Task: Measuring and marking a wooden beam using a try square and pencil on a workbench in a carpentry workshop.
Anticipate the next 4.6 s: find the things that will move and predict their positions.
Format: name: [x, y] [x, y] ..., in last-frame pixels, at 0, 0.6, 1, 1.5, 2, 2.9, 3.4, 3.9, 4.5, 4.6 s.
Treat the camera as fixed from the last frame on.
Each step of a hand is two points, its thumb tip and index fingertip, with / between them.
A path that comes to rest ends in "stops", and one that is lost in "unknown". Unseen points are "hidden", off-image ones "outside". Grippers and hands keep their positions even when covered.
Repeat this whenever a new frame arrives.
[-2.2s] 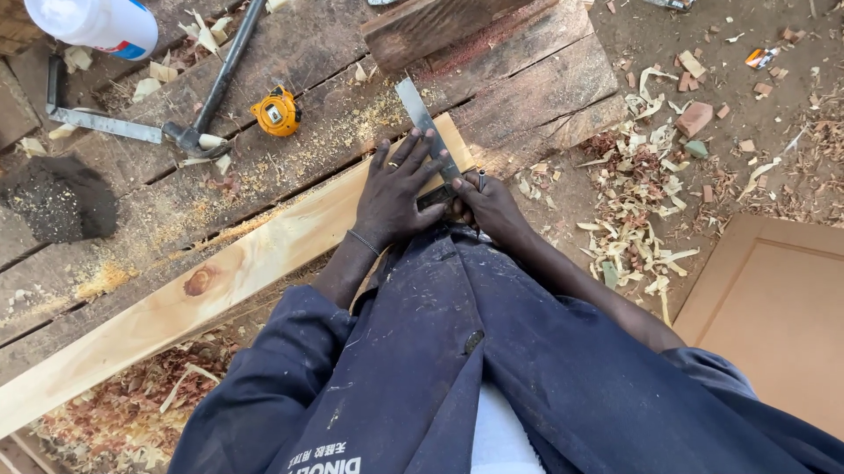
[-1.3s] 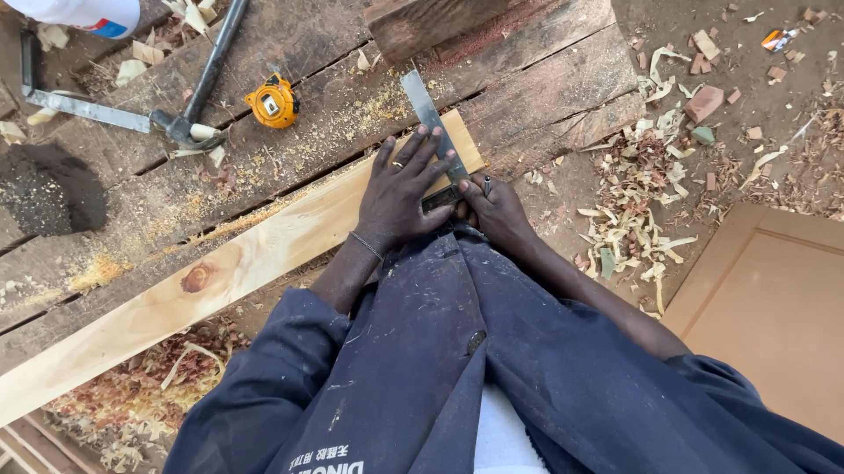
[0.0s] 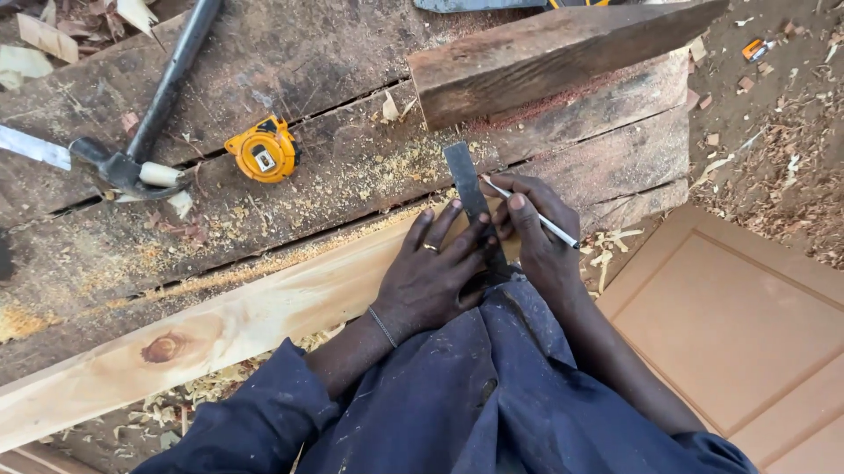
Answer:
long pale grooved wooden beam: [224, 329] [224, 329] [224, 329] [224, 329] [224, 329] [224, 329] [195, 352] [208, 378] outside [159, 471]
small metal try square: [472, 200] [469, 194] [469, 198] [470, 209] [467, 240] [461, 306] outside outside stops
striped pencil: [531, 212] [530, 211] [530, 212] [541, 211] [556, 297] [614, 274] [455, 192] [487, 307] outside outside
left hand: [483, 290]/[489, 248] [481, 288]/[484, 250] [481, 289]/[486, 248] [483, 289]/[487, 245] [481, 290]/[491, 241] [480, 283]/[490, 255] [406, 229]/[410, 224] [380, 343]/[396, 327] outside outside
right hand: [517, 190]/[496, 176] [517, 192]/[494, 180] [521, 191]/[495, 180] [525, 192]/[517, 186] [529, 282]/[530, 278] [567, 254]/[567, 252] [482, 271]/[450, 210] [470, 324]/[451, 290] outside outside

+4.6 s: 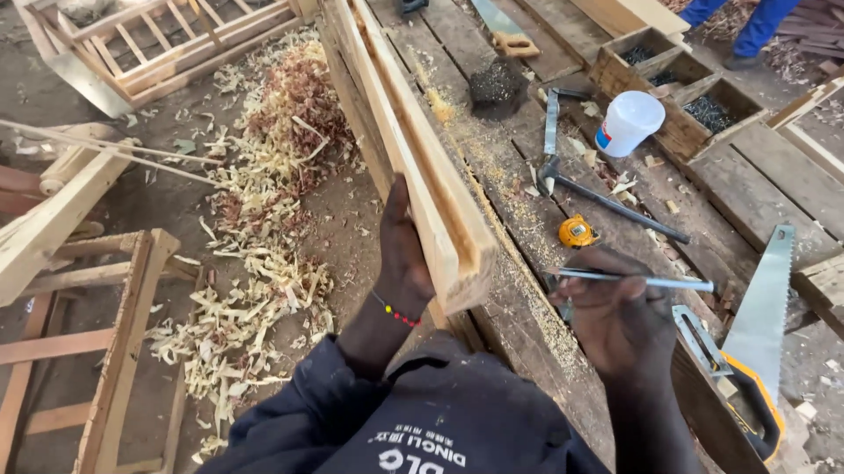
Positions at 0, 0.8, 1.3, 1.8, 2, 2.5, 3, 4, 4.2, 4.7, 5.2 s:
long pale grooved wooden beam: [409, 145] [420, 154] [421, 163] [427, 166] [428, 160] [429, 166] [430, 163] [447, 187] [441, 198] [444, 206] [444, 216]
striped pencil: [633, 279] [588, 245] [583, 258] [589, 291] [574, 262] [574, 266] [574, 273] [585, 283] [548, 284] [547, 278] [558, 304]
left hand: [404, 174]/[448, 176] [413, 165]/[454, 168] [409, 160]/[449, 160] [415, 161]/[452, 161] [421, 158]/[460, 159] [424, 161]/[462, 163] [429, 157]/[461, 158] [445, 209]/[462, 203] [451, 223]/[461, 224] stops
right hand: [629, 283]/[585, 252] [545, 254]/[541, 236] [538, 267]/[528, 255] [540, 301]/[537, 283] [530, 272]/[528, 257] [529, 272]/[529, 256] [517, 281]/[518, 269] [537, 302]/[535, 286] [511, 298]/[509, 290] [511, 296]/[507, 290] [519, 315]/[513, 312]

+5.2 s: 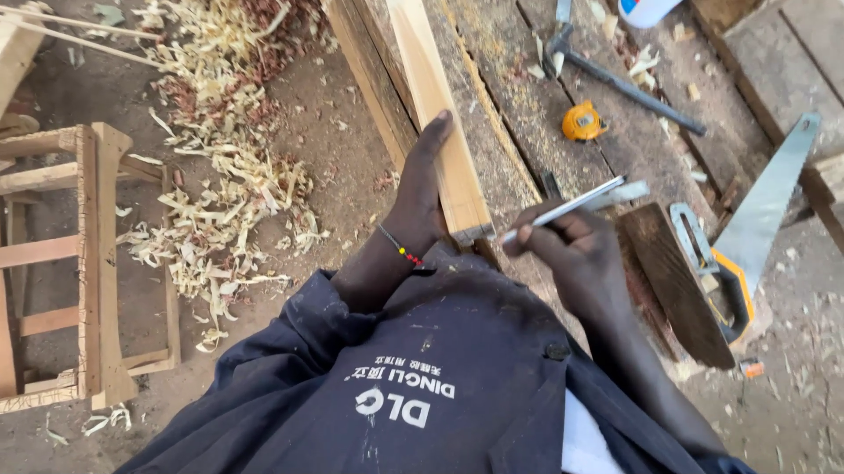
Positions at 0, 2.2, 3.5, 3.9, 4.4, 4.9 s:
long pale grooved wooden beam: [431, 99] [434, 34] [484, 38] [514, 67] [541, 93] [548, 158]
dark wooden block: [673, 284] [673, 284] [654, 279] [675, 134] [635, 108] [635, 108]
hand saw with orange and black handle: [749, 230] [749, 230] [749, 230] [749, 230] [724, 238] [836, 406]
left hand: [446, 113]/[450, 116] [510, 211]/[488, 157] [518, 224]/[582, 225] [592, 301]/[606, 301] [600, 330]/[674, 322] [619, 371]/[678, 352]
right hand: [518, 221]/[512, 217] [720, 256]/[723, 229] [629, 249]/[681, 223] [723, 131]/[734, 134] [684, 298]/[690, 272] [793, 444]/[835, 460]

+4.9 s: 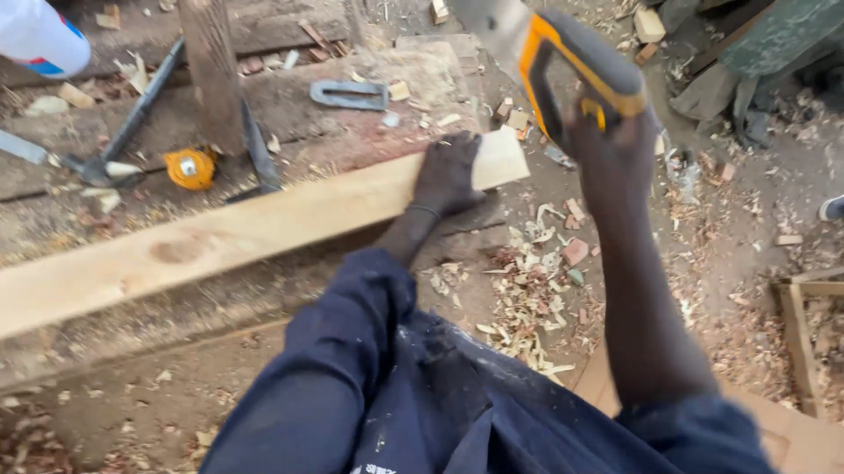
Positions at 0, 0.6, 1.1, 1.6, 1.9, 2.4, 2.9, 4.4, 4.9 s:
long pale grooved wooden beam: [244, 234] [300, 232] stops
hand saw with orange and black handle: [541, 55] [571, 245] [564, 230] [564, 226] [579, 259] [544, 176] [564, 192] [560, 247] [580, 277]
left hand: [486, 193]/[478, 136] [488, 131]/[478, 149] [493, 127]/[480, 148] [493, 125]/[479, 150] [496, 125]/[483, 151] [500, 131]/[486, 144] [426, 160]/[400, 156] stops
right hand: [564, 121]/[582, 93] [600, 334]/[598, 342] [595, 309]/[596, 334] [599, 309]/[598, 330] [620, 344]/[618, 351] [577, 256]/[569, 255] [592, 273]/[602, 300] [600, 322]/[603, 344] [612, 372]/[622, 402]

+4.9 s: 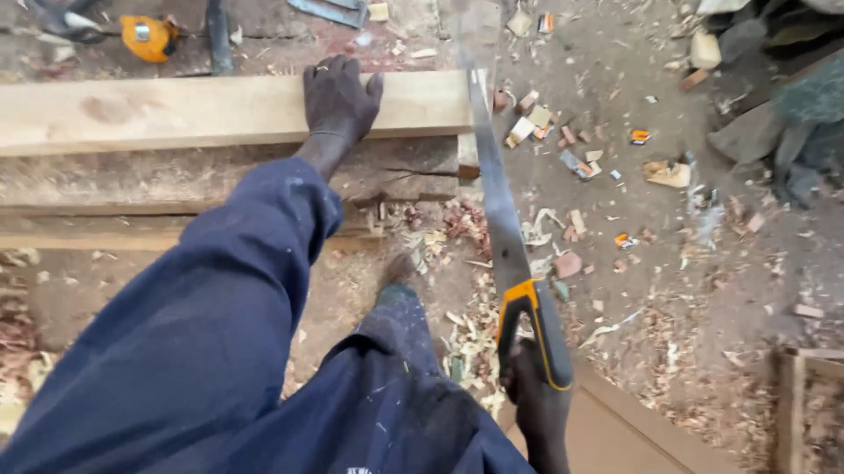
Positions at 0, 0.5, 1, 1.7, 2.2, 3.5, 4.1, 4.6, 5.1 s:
hand saw with orange and black handle: [506, 237] [500, 241] [491, 176] [493, 262] [493, 213] [492, 211] [488, 189] [501, 213] [502, 194]
right hand: [510, 339]/[511, 373] [505, 329]/[503, 332] [491, 275]/[498, 299] [501, 350]/[501, 374] [495, 298]/[494, 310] [494, 287]/[491, 308] [493, 265]/[493, 288] [503, 298]/[505, 327] [511, 275]/[510, 308]

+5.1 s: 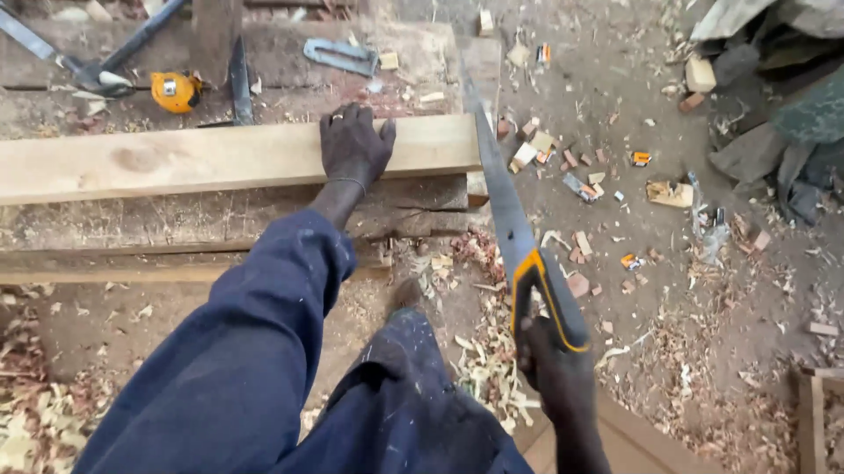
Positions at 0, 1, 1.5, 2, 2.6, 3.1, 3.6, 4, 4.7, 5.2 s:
dark wooden block: [215, 41] [215, 41] [215, 41] [215, 41] [215, 41] outside outside [640, 136] [599, 239] [668, 245]
hand saw with orange and black handle: [514, 226] [499, 159] [496, 171] [512, 38] outside [392, 0] stops
slotted metal plane blade: [340, 57] [340, 57] [340, 57] [340, 57] [367, 57] [353, 61] [307, 8] [447, 44] [546, 117] [548, 121]
left hand: [394, 117]/[371, 117] [393, 117]/[373, 116] [395, 116]/[373, 115] [382, 93]/[371, 99] [354, 63]/[356, 56] [345, 81]/[334, 67] [314, 33]/[312, 39] [427, 9]/[435, 18] [561, 115]/[554, 119] [563, 117]/[555, 128]
right hand: [525, 308]/[526, 341] [501, 250]/[501, 271] [493, 262]/[497, 275] [500, 137]/[510, 142] [372, 22]/[365, 9] outside/[216, 19] [423, 59]/[426, 29] [551, 208]/[570, 192] [549, 265]/[562, 265] [652, 235]/[659, 227]

